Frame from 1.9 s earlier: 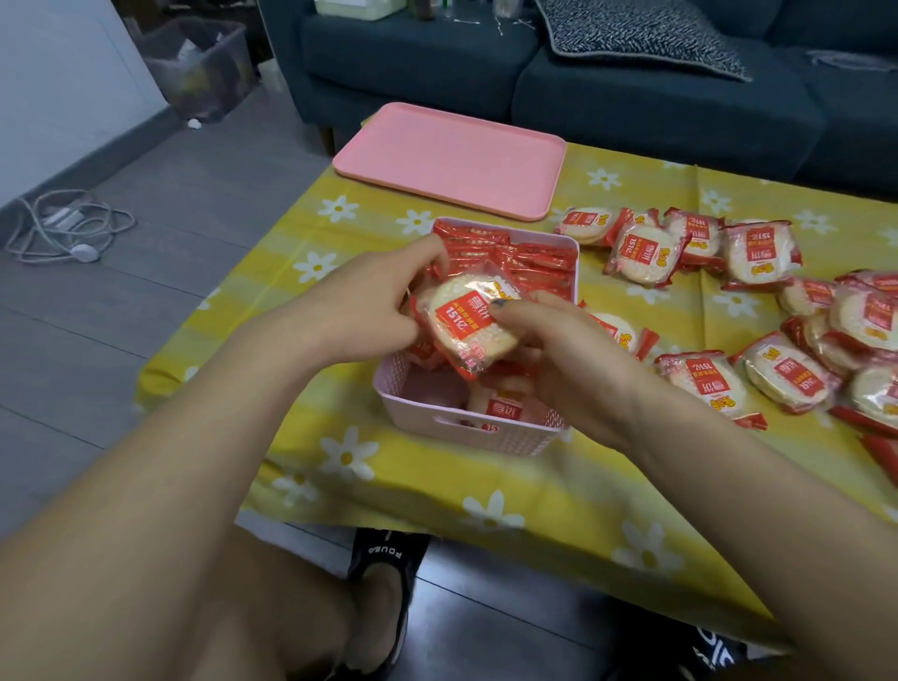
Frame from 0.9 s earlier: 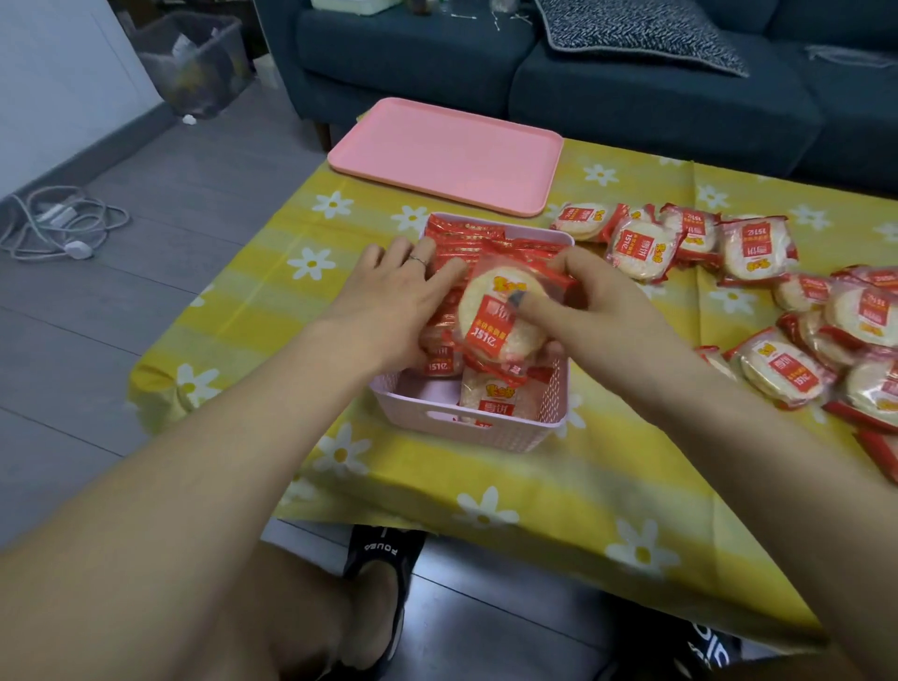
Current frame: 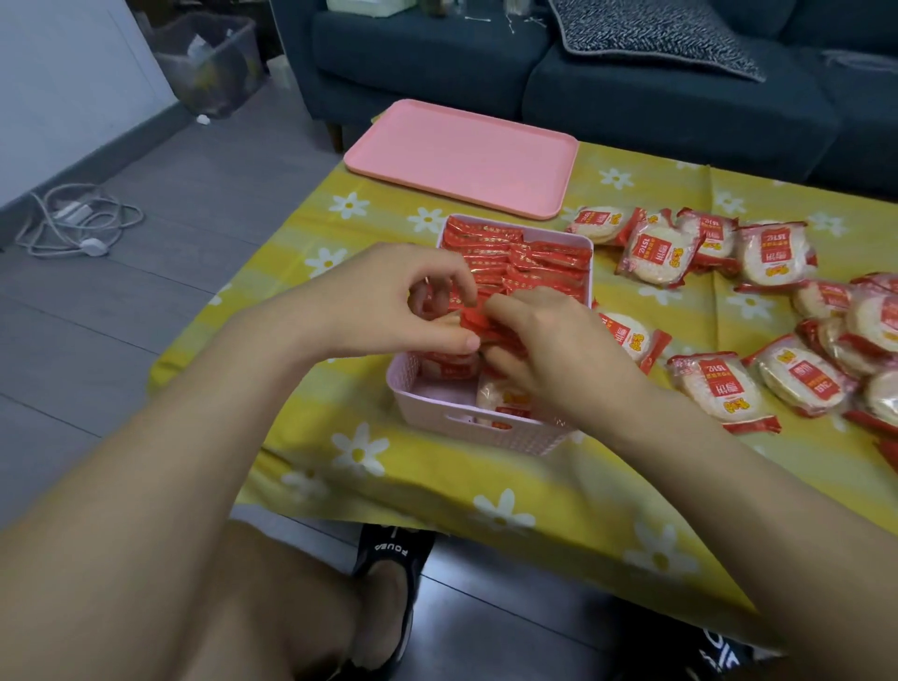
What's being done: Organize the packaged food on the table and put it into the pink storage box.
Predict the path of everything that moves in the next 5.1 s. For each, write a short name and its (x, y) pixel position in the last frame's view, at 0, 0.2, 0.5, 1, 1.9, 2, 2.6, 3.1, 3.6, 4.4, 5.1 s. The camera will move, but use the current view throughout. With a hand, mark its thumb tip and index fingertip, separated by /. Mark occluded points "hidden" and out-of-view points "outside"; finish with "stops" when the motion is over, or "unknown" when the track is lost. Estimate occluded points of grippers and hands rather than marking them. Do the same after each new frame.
red-wrapped rice cracker packet: (494, 340) (462, 350) (464, 362) (460, 367) hidden hidden hidden (461, 366) stops
red-wrapped rice cracker packet: (624, 337) (624, 337) (624, 337) (624, 337) (624, 337) (624, 337) (624, 337) (624, 337) (624, 337) (643, 333) (674, 342)
left hand: (473, 340)/(471, 312) (441, 332)/(445, 318) (454, 363)/(471, 315) (448, 359)/(486, 303) (492, 404)/(515, 265) (500, 401)/(526, 269) (494, 396)/(519, 267) (444, 360)/(530, 267) (456, 368)/(492, 249) (689, 379)/(652, 300) (703, 338)/(652, 297)
right hand: (487, 350)/(490, 331) (485, 349)/(494, 319) (486, 366)/(510, 332) (522, 380)/(506, 353) (510, 404)/(527, 282) (515, 402)/(533, 291) (527, 390)/(529, 280) (536, 391)/(532, 272) (514, 403)/(528, 272) (779, 384)/(801, 350) (814, 376)/(855, 348)

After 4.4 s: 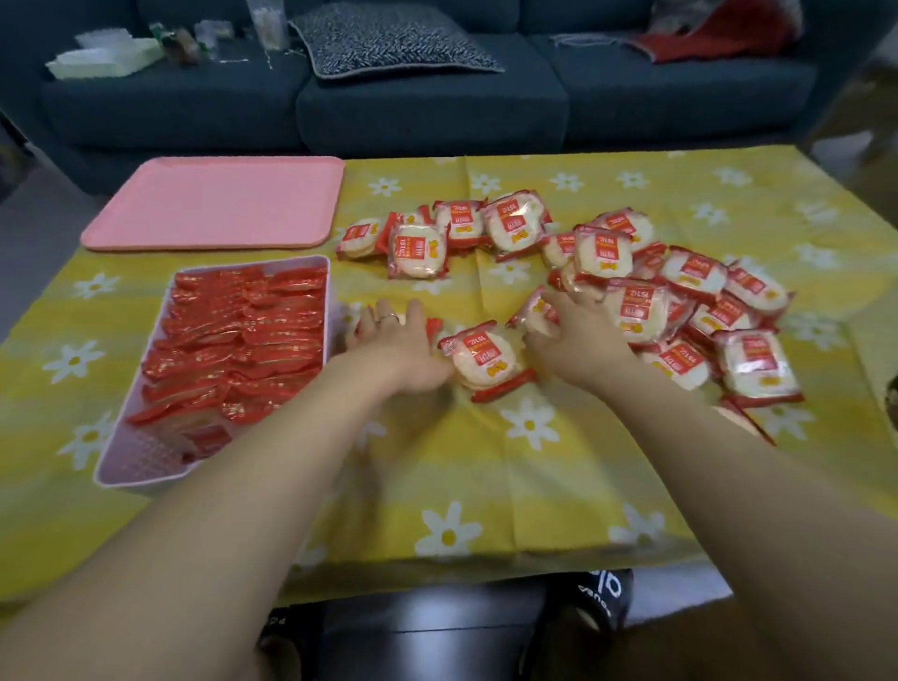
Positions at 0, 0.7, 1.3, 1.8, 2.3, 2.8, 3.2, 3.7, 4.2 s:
red-wrapped rice cracker packet: (404, 330) (430, 330) (517, 392) (391, 312) (216, 345) (160, 352) (171, 331) (74, 349) (74, 349)
red-wrapped rice cracker packet: (484, 358) (484, 358) (504, 406) (401, 325) (251, 353) (228, 359) (233, 349) hidden hidden
red-wrapped rice cracker packets: (537, 313) (548, 323) (624, 325) (493, 256) (282, 291) (267, 310) (269, 315) (250, 335) (250, 381)
left hand: (454, 357)/(411, 295) (456, 317)/(410, 293) (520, 382)/(495, 367) (393, 284)/(358, 292) (209, 326)/(185, 335) (191, 297)/(189, 281) (202, 341)/(214, 284) (205, 338)/(198, 312) (209, 412)/(211, 353)
right hand: (529, 336)/(544, 299) (551, 320)/(579, 285) (622, 316)/(641, 305) (493, 244)/(528, 232) (291, 286)/(293, 281) (268, 304)/(267, 300) (263, 307)/(288, 284) (257, 347)/(247, 297) (282, 378)/(260, 344)

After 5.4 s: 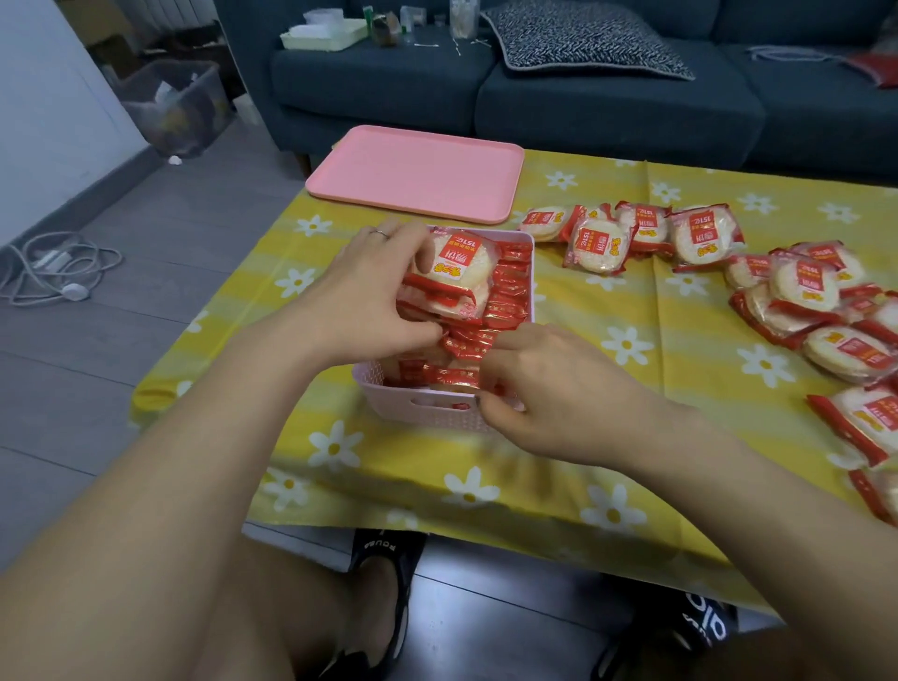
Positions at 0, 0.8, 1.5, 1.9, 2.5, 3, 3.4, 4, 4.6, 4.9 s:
red-wrapped rice cracker packet: (452, 264) (452, 264) (452, 264) (452, 264) (454, 255) (494, 213) (486, 259) (466, 283) (444, 273) (391, 331)
red-wrapped rice cracker packet: (443, 299) (443, 299) (443, 299) (443, 299) (443, 299) (448, 288) (448, 299) (436, 293) (423, 287) (416, 283)
left hand: (438, 333)/(427, 283) (468, 414)/(447, 401) (468, 422)/(449, 407) (459, 413)/(454, 389) (436, 265)/(410, 269) (448, 248)/(415, 264) (448, 302)/(415, 310) (468, 300)/(431, 295) (438, 300)/(428, 275) (387, 363)/(388, 323)
right hand: (484, 390)/(504, 398) (489, 417)/(481, 389) (494, 372)/(481, 358) (501, 263)/(510, 239) (465, 267)/(492, 217) (507, 236)/(498, 228) (501, 277)/(504, 227) (473, 274)/(499, 242) (454, 282)/(455, 235) (413, 347)/(396, 294)

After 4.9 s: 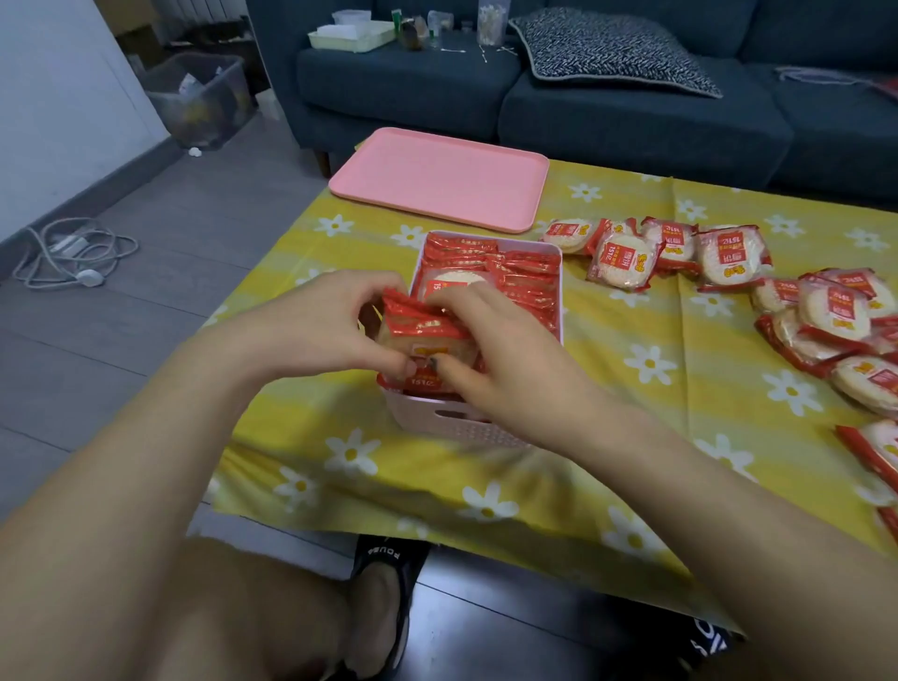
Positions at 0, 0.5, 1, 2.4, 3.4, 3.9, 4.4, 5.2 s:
red-wrapped rice cracker packet: (425, 341) (449, 365) (429, 367) (443, 375) (435, 377) hidden hidden hidden
red-wrapped rice cracker packet: (452, 285) (452, 285) (452, 285) (452, 285) (452, 259) (446, 334) (418, 364) (414, 373)
left hand: (413, 371)/(418, 331) (399, 369)/(410, 334) (400, 348)/(401, 328) (437, 386)/(410, 303) (426, 396)/(416, 335) (419, 392)/(425, 334) (395, 372)/(398, 370) (416, 356)/(407, 376)
right hand: (442, 357)/(427, 302) (462, 378)/(449, 329) (442, 365)/(442, 341) (473, 368)/(478, 376) (476, 275)/(496, 216) (475, 336)/(455, 293) (447, 370)/(403, 365) (446, 387)/(424, 379)

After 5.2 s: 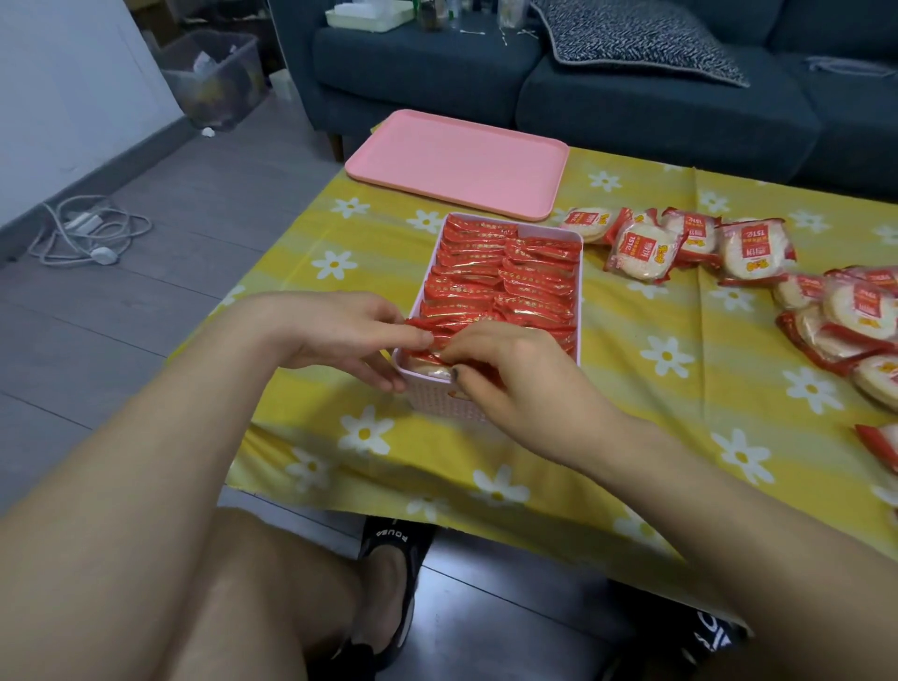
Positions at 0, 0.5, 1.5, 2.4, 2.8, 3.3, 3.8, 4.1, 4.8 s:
left hand: (434, 340)/(424, 360) (429, 366)/(441, 363) (436, 294)/(410, 326) (484, 301)/(477, 256) (482, 284)/(479, 238) (499, 270)/(487, 229) (492, 259)/(484, 220) (477, 251)/(471, 213) (484, 289)/(480, 241)
right hand: (465, 371)/(442, 363) (460, 404)/(452, 392) (466, 357)/(496, 298) (504, 314)/(519, 273) (522, 301)/(538, 269) (526, 273)/(543, 239) (515, 264)/(534, 240) (496, 256)/(513, 236) (485, 278)/(509, 240)

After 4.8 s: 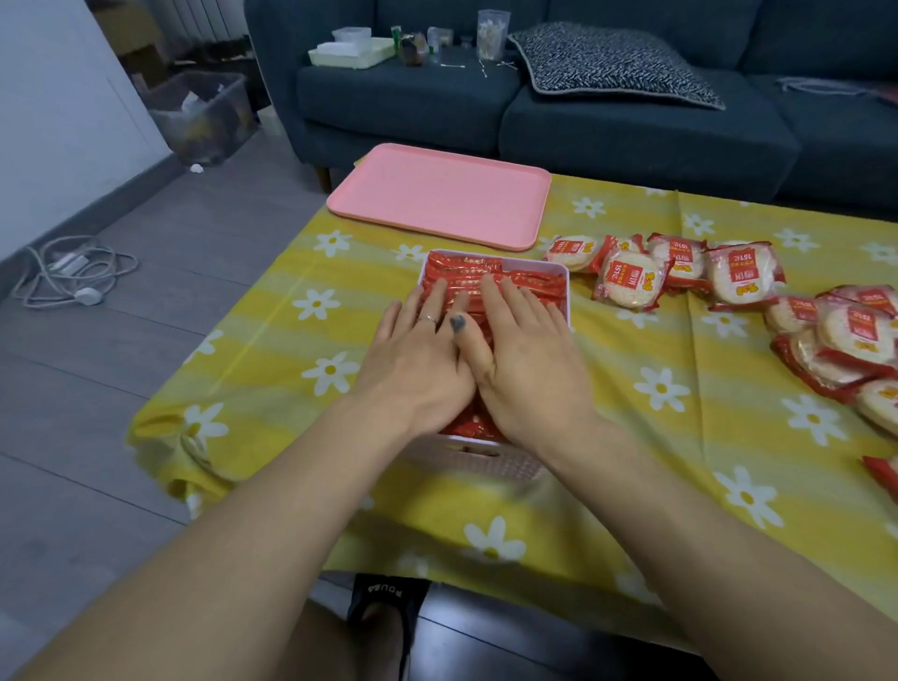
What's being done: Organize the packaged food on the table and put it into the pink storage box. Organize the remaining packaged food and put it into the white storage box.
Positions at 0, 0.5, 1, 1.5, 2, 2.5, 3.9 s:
white plastic storage box: hidden hidden hidden hidden outside outside (797, 445)
left hand: (465, 331)/(460, 280) (488, 320)/(475, 273) (480, 312)/(468, 269) (591, 318)/(584, 265) outside outside (864, 405)/(881, 323)
right hand: (464, 323)/(489, 279) (509, 314)/(527, 276) (507, 308)/(525, 272) (630, 299)/(638, 272) outside outside outside

